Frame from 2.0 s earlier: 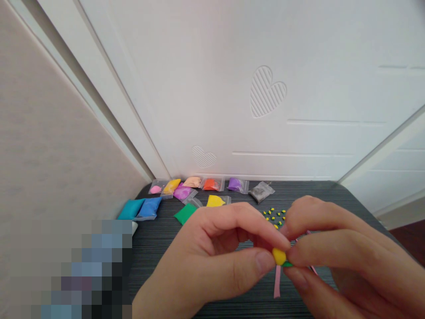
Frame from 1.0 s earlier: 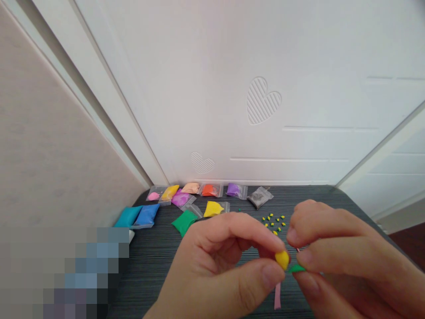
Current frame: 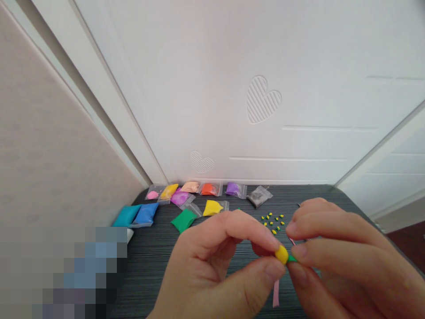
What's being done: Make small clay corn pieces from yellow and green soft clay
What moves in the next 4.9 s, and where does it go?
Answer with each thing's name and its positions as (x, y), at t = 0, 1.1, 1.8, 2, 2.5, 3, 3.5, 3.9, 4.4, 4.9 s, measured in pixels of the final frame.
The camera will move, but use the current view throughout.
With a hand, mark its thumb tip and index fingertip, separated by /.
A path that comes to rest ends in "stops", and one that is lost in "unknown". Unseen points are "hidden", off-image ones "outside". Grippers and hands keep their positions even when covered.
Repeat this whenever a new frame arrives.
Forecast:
yellow clay corn cob: (282, 254) (279, 256) (283, 256) (282, 256) (282, 264) (278, 269) (279, 270) stops
small green clay leaf: (292, 259) (286, 251) (290, 249) (288, 247) (285, 252) (278, 257) stops
left hand: (283, 265)/(286, 255) (287, 268)/(284, 255) (287, 266)/(289, 254) (284, 270)/(286, 249) (268, 267)/(284, 259) (271, 276)/(272, 265) (274, 279)/(277, 267) (271, 279)/(276, 270) (273, 280)/(275, 266) (273, 277)/(278, 270)
right hand: (287, 268)/(296, 264) (281, 283)/(299, 267) (281, 270)/(300, 267) (278, 270)/(295, 262) (279, 280)/(293, 269) (276, 279)/(287, 270) (277, 283)/(286, 271) (279, 277)/(287, 273) (277, 279)/(284, 272) (277, 277)/(287, 273)

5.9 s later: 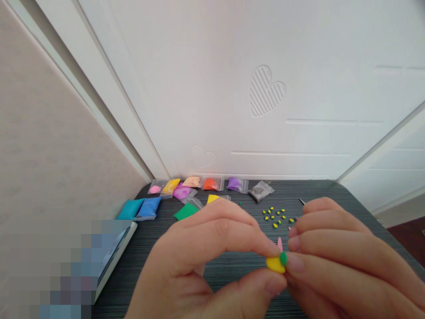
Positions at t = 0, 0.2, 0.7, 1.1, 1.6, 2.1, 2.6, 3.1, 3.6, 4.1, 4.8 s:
yellow clay corn cob: (275, 264) (274, 264) (270, 256) (270, 255) (284, 252) (280, 250) (281, 255) (283, 259) (277, 263) (274, 264) (239, 221)
small green clay leaf: (283, 258) (283, 259) (280, 254) (280, 252) (290, 241) (282, 237) (281, 240) (283, 244) (279, 248) (277, 253) (241, 213)
left hand: (280, 278)/(276, 252) (275, 278)/(276, 257) (264, 264)/(277, 256) (267, 262)/(279, 254) (278, 259)/(281, 236) (272, 265)/(279, 244) (273, 264)/(281, 253) (275, 273)/(283, 254) (273, 279)/(275, 256) (277, 281)/(269, 221) (239, 222)/(231, 191)
right hand: (283, 288)/(292, 275) (281, 288)/(288, 271) (276, 286)/(284, 260) (278, 281)/(287, 259) (281, 268)/(296, 256) (281, 261)/(287, 249) (283, 267)/(288, 253) (282, 269)/(290, 259) (278, 273)/(288, 261) (277, 275)/(286, 268) (278, 207)/(274, 198)

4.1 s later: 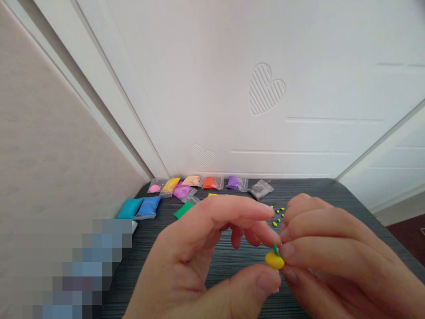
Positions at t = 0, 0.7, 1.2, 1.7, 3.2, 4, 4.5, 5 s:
yellow clay corn cob: (274, 261) (239, 219) (201, 198) (225, 231) (231, 223) (230, 223) (230, 222) (226, 218)
small green clay leaf: (276, 250) (241, 211) (201, 190) (227, 221) hidden hidden hidden hidden
left hand: (277, 278)/(268, 218) (238, 220)/(231, 189) (197, 203)/(189, 174) (222, 232)/(214, 196) (230, 223)/(231, 213) (228, 224)/(230, 213) (228, 223)/(229, 212) (225, 219)/(226, 210)
right hand: (277, 272)/(286, 265) (278, 205)/(274, 196) (246, 229)/(244, 226) (256, 229)/(251, 231) (258, 237)/(250, 231) (255, 239)/(249, 229) stops

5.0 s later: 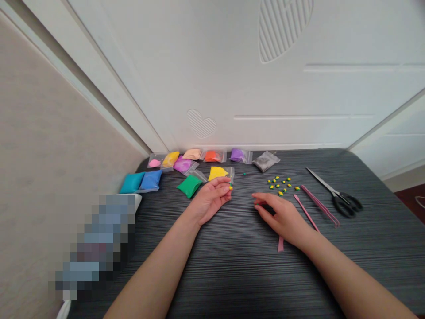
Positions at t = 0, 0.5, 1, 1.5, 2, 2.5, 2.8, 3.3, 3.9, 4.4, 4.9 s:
right hand: (260, 208)/(253, 197) (260, 209)/(251, 197) (260, 209)/(251, 197) (255, 210)/(246, 200) (255, 211)/(247, 202) (260, 218)/(247, 208) (260, 216)/(249, 205) (255, 227)/(248, 209) (254, 227)/(246, 211) (254, 229)/(246, 212) (258, 223)/(250, 208)

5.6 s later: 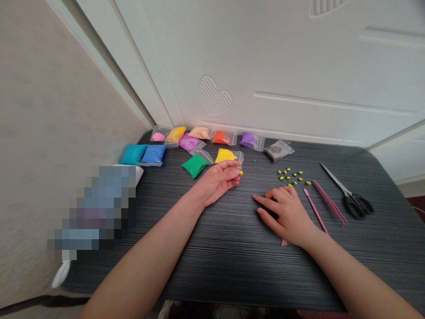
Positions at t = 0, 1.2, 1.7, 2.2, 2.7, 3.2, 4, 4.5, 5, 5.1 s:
right hand: (262, 212)/(254, 200) (261, 211)/(254, 198) (259, 212)/(252, 198) (261, 209)/(255, 196) (260, 212)/(253, 198) (259, 211)/(253, 198) (263, 210)/(255, 200) (263, 209)/(256, 200) (269, 202)/(266, 199) (270, 202)/(266, 199)

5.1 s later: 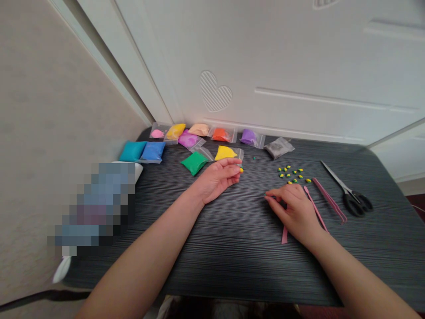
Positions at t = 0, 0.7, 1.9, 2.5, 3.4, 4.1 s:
yellow clay corn cob: (241, 170) (241, 170) (242, 171) (242, 170) (242, 171) (322, 139)
tiny green clay piece: hidden (259, 197) hidden (263, 200) (261, 197) (404, 135)
left hand: (239, 170)/(241, 162) (239, 170)/(242, 162) (240, 170)/(242, 162) (240, 170)/(242, 162) (240, 170)/(242, 162) (316, 145)/(305, 116)

